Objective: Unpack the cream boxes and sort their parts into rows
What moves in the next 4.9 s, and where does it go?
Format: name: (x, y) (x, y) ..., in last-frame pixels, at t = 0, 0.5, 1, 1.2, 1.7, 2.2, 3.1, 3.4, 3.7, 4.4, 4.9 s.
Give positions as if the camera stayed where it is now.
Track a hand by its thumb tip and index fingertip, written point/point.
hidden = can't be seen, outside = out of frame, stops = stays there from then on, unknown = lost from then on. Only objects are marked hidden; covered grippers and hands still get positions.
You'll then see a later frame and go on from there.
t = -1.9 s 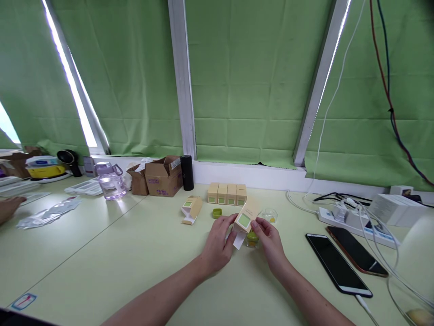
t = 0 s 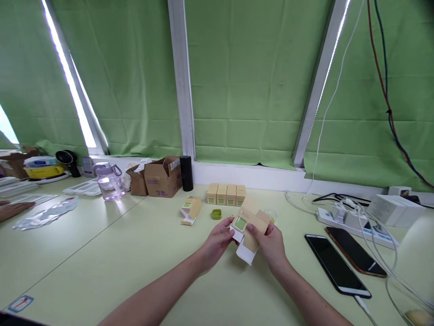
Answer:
beige cream carton with green label: (249, 230) (239, 216) (243, 232) (234, 220) (200, 203) (200, 212) (204, 213) (204, 212) (204, 211) (200, 213) (200, 213)
green jar lid with gold ring: (251, 235) (251, 235) (251, 235) (251, 235) (251, 235) (251, 235) (251, 235) (251, 235) (251, 235) (251, 235) (259, 220)
clear outer jar: (251, 244) (251, 244) (251, 244) (251, 244) (251, 244) (251, 244) (251, 244) (251, 244) (251, 244) (251, 243) (257, 225)
left hand: (237, 232)/(241, 225) (231, 221)/(226, 224) (224, 230)/(227, 233) (223, 223)/(224, 224) (193, 200)/(192, 205) (195, 205)/(192, 211) (200, 214)/(200, 207) (199, 213)/(199, 206) (201, 211)/(199, 203) (233, 233)/(239, 225) (235, 223)/(238, 219)
right hand: (249, 224)/(252, 220) (258, 223)/(253, 222) (261, 219)/(260, 220) (262, 219)/(260, 220) (262, 220)/(259, 220) (261, 220)/(259, 220) (260, 220)/(258, 221) (259, 220)/(257, 221) (259, 221)/(257, 220) (252, 245)/(252, 231) (265, 218)/(251, 219)

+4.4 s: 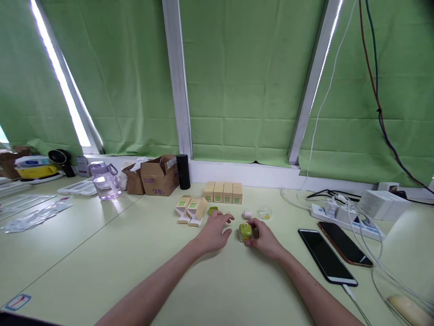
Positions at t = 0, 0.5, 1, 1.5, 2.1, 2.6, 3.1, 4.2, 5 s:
green jar lid with gold ring: (245, 230) (252, 216) (251, 216) (242, 218) (240, 221) (238, 227) (237, 227) (222, 212) (223, 213)
clear outer jar: (246, 238) (251, 221) (252, 220) (249, 218) (246, 221) (244, 228) (244, 227) (256, 207) (272, 212)
left hand: (229, 230)/(235, 222) (231, 219)/(234, 216) (233, 222)/(235, 223) (233, 221)/(234, 220) (235, 222)/(234, 218) (234, 225)/(235, 225) (232, 225)/(235, 227) (220, 207)/(217, 212) (221, 208)/(217, 214)
right hand: (247, 241)/(248, 227) (259, 214)/(246, 216) (260, 214)/(251, 215) (246, 224)/(258, 207) (244, 228)/(252, 211) (238, 237)/(242, 219) (239, 237)/(240, 219) (258, 213)/(259, 200) (278, 217)/(272, 208)

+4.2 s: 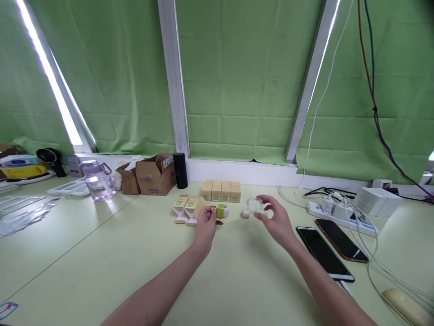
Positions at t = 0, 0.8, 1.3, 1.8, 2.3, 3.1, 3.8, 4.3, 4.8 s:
green jar lid with gold ring: (220, 211) (221, 213) (224, 215) (229, 223) (232, 223) (246, 217) (241, 218) (238, 221) (239, 216)
clear outer jar: (255, 206) (270, 210) stops
pale pink inner cream pot: (226, 213) (227, 214) (229, 216) (234, 226) (238, 224) (242, 222) (247, 219) (242, 222) (233, 216)
left hand: (218, 206)/(215, 212) (220, 207)/(215, 213) (223, 211)/(219, 217) (228, 218)/(223, 223) (229, 217)/(225, 224) (222, 210)/(221, 223) (228, 214)/(226, 216) (240, 223)/(237, 214) (231, 216)/(232, 212)
right hand: (257, 212)/(258, 198) (276, 216)/(270, 206) (248, 224)/(241, 214) (243, 232)/(233, 223) (244, 230)/(236, 220) (252, 217)/(247, 219) (246, 218)/(245, 214) (243, 227)/(244, 214) (245, 227)/(248, 212)

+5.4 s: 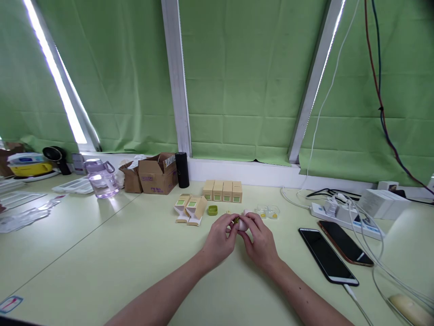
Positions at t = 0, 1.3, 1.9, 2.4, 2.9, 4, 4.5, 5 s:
pale pink inner cream pot: (242, 225) (239, 225) (239, 220) (243, 222) (241, 223) (242, 223) (244, 222) (254, 213)
right hand: (244, 229)/(239, 217) (247, 231)/(235, 222) (244, 225)/(243, 219) (245, 227)/(242, 217) (245, 228)/(239, 218) (244, 227)/(238, 218) (243, 223)/(241, 219) (256, 213)/(252, 211)

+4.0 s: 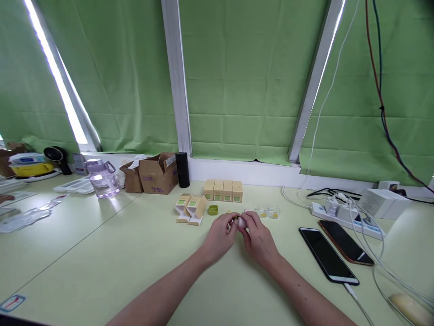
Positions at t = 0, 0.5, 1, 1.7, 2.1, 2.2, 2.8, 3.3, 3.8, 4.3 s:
green jar lid with gold ring: (237, 221) (237, 221) (238, 221) (230, 214) stops
pale pink inner cream pot: (242, 223) (244, 221) (254, 213) (257, 212) (258, 212) (258, 213) (254, 212) (247, 208) stops
left hand: (236, 222)/(242, 218) (245, 229)/(242, 219) (244, 225)/(238, 216) (233, 217)/(229, 208) stops
right hand: (244, 226)/(239, 218) (244, 223)/(241, 218) (256, 213)/(253, 211) (262, 210)/(255, 209) (259, 212)/(257, 207) (257, 213)/(257, 206) (252, 216)/(255, 208) (246, 213)/(241, 203) (244, 213)/(238, 209) (250, 217)/(246, 209)

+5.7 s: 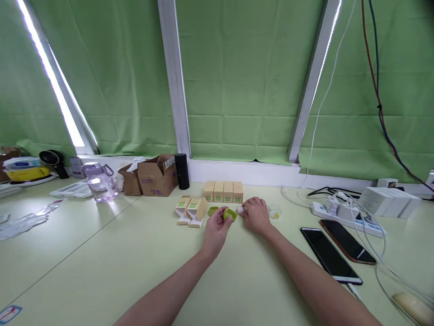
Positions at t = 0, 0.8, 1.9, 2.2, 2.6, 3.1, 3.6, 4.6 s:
green jar lid with gold ring: (229, 215) (230, 215) (230, 215) (231, 215) (235, 217) (242, 224) stops
left hand: (234, 217)/(228, 209) (233, 217)/(227, 209) (234, 217)/(228, 209) (235, 219)/(228, 210) (239, 225)/(231, 214) (248, 236)/(235, 225) (244, 230)/(233, 225) (239, 223)/(232, 229)
right hand: (244, 212)/(243, 209) (255, 213)/(251, 200) (254, 216)/(249, 207) (256, 214)/(250, 207) (239, 234)/(241, 217) (247, 236)/(246, 218) (246, 231)/(248, 216) (243, 231)/(246, 218)

